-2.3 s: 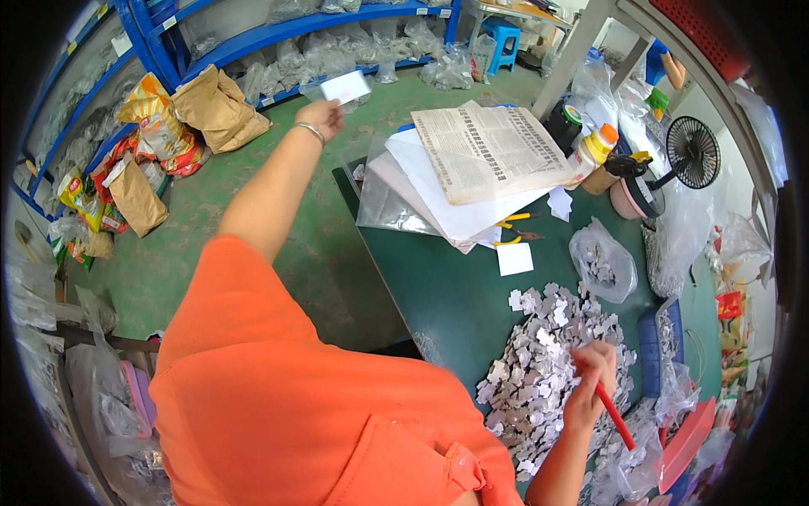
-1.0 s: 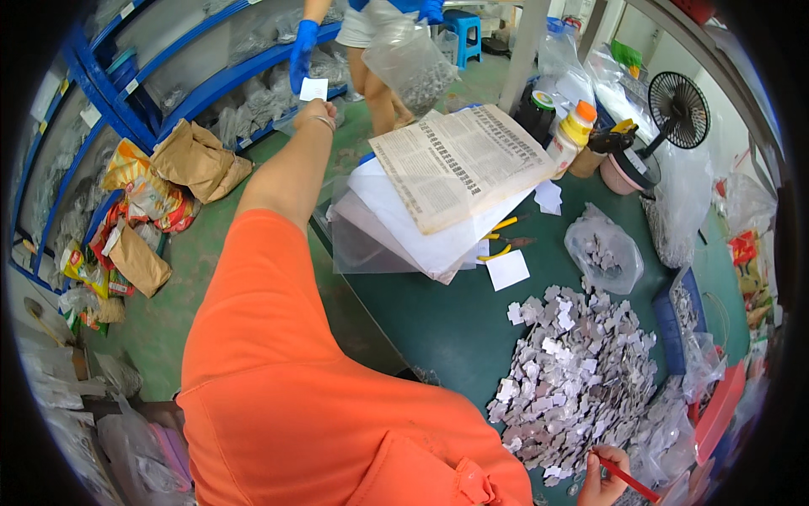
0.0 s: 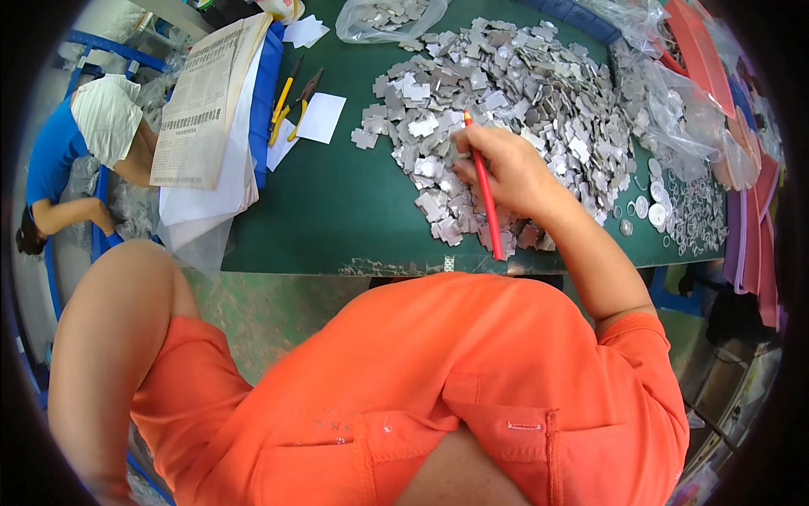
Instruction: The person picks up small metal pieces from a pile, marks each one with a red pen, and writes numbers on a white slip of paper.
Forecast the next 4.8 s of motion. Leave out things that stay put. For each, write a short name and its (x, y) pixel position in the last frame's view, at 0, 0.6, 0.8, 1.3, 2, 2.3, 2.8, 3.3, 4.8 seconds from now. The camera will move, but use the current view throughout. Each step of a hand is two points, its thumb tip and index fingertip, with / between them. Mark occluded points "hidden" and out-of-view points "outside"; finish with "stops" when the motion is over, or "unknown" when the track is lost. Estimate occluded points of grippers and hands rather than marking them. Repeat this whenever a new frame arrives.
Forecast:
red pen: (484, 186) (511, 114) (465, 99) (492, 116) (576, 201) (579, 189) (571, 206) (542, 203) (560, 203)
flat tabbed metal piece: hidden hidden hidden (460, 85) (478, 160) (475, 164) (474, 158) (492, 153) (501, 156)
right hand: (465, 165)/(467, 147) (496, 85)/(506, 70) (469, 75)/(470, 66) (470, 91)/(486, 82) (519, 161)/(526, 165) (520, 150)/(528, 159) (513, 170)/(516, 175) (512, 158)/(526, 150) (521, 161)/(540, 150)

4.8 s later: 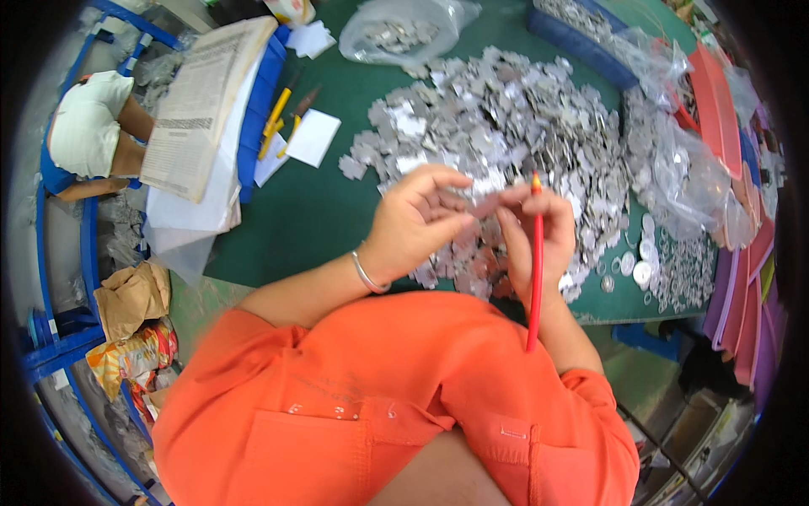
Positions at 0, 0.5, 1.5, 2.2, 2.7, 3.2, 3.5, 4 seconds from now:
red pen: (537, 262) (576, 271) (529, 262) (544, 269) (534, 275) (669, 239) (535, 233) (527, 256)
flat tabbed metal piece: hidden hidden (477, 201) (482, 216) (478, 226) hidden hidden hidden
left hand: (468, 219)/(470, 189) (416, 90)/(405, 86) (470, 202)/(473, 188) (463, 217)/(466, 215) (462, 230)/(468, 224) (426, 170)/(423, 154) (440, 167)/(435, 151) (447, 174)/(455, 181)
right hand: (504, 213)/(525, 205) (550, 213)/(567, 210) (505, 210)/(518, 205) (501, 220)/(522, 209) (497, 228)/(518, 218) (683, 173)/(687, 176) (507, 181)/(512, 173) (481, 206)/(506, 197)

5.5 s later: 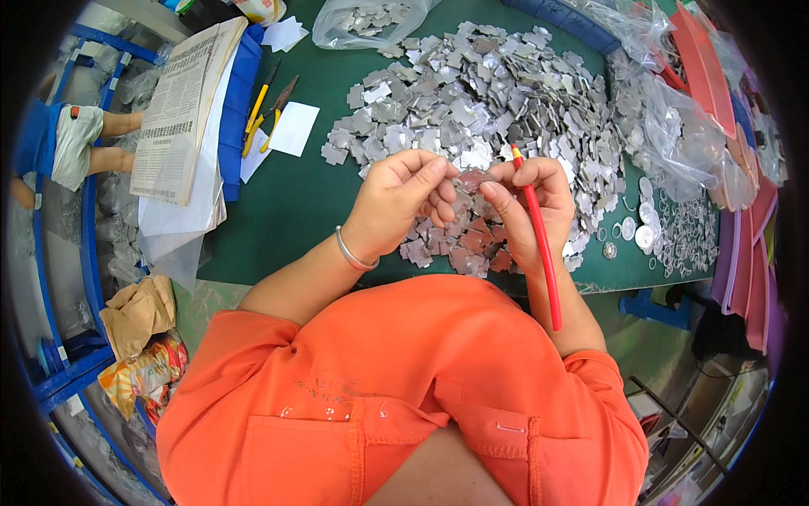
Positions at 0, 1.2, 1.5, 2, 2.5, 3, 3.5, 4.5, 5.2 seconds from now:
red pen: (541, 237) (698, 172) (591, 209) (520, 213) (510, 228) (545, 241) (629, 217) (512, 176) (538, 217)
flat tabbed metal piece: hidden hidden hidden hidden (462, 165) (479, 178) hidden hidden hidden
flat tabbed metal piece: hidden hidden hidden hidden hidden hidden hidden (465, 126) (472, 162)
left hand: (442, 166)/(454, 168) (416, 140)/(417, 128) (431, 147)/(425, 127) (424, 153)/(433, 129) (445, 161)/(451, 147) (456, 181)/(459, 162) (461, 187)/(469, 175) (432, 155)/(433, 148) (449, 163)/(454, 162)
right hand: (486, 190)/(514, 177) (712, 141)/(717, 143) (588, 141)/(593, 139) (485, 164)/(490, 151) (477, 172)/(492, 175) (499, 192)/(530, 177) (619, 124)/(638, 146) (469, 138)/(483, 122) (491, 168)/(517, 156)

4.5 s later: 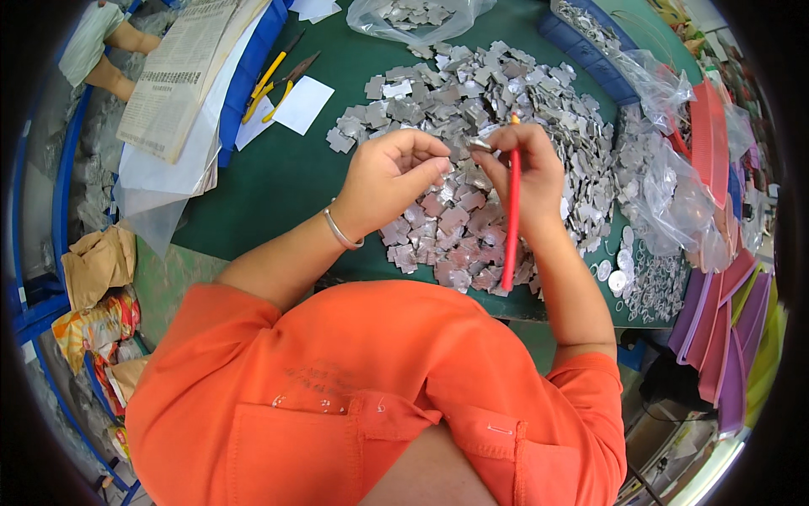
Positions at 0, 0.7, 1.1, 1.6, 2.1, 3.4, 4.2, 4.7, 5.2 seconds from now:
red pen: (513, 202) (533, 248) (535, 257) (669, 243) (537, 235) (549, 262) (537, 239) (529, 249) (552, 249)
flat tabbed metal piece: (479, 144) (482, 183) (482, 188) hidden hidden hidden hidden hidden hidden
flat tabbed metal piece: hidden hidden hidden hidden (487, 152) (507, 192) hidden hidden hidden
left hand: (442, 166)/(444, 158) (460, 179)/(463, 178) (455, 181)/(459, 166) (439, 136)/(439, 125) (461, 151)/(467, 148) (447, 170)/(454, 152) (478, 147)/(483, 137) (482, 179)/(480, 183) (479, 189)/(478, 184)
right hand: (479, 157)/(498, 145) (499, 192)/(526, 187) (500, 203)/(535, 196) (693, 206)/(697, 214) (510, 179)/(522, 171) (520, 203)/(554, 199) (530, 185)/(544, 185) (521, 191)/(542, 199) (519, 188)/(525, 185)

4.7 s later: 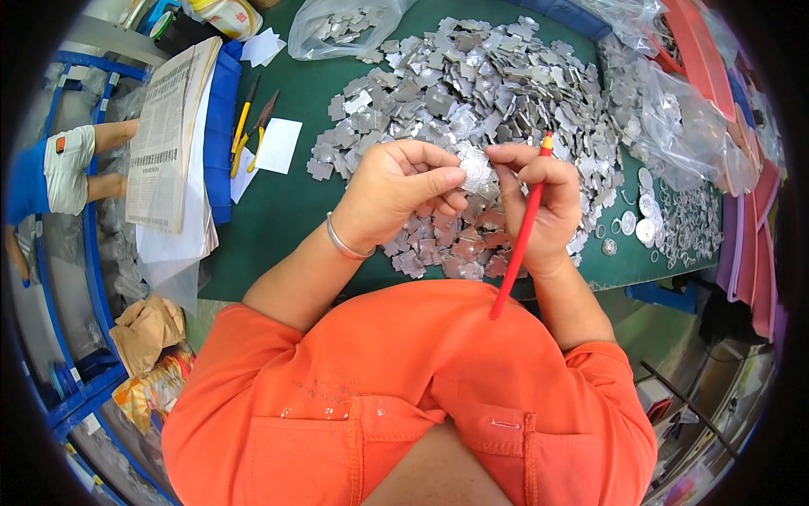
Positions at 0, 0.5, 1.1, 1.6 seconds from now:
red pen: (525, 226) (552, 219) (522, 211) (536, 213)
round silver metal piece: (473, 168) (471, 172) (462, 163) (453, 171)
left hand: (454, 168)/(457, 171) (456, 179)/(455, 173) (453, 170)/(453, 150) (437, 161)/(436, 161)
right hand: (500, 167)/(522, 170) (498, 165)/(507, 158) (473, 172)/(490, 157) (478, 169)/(502, 150)

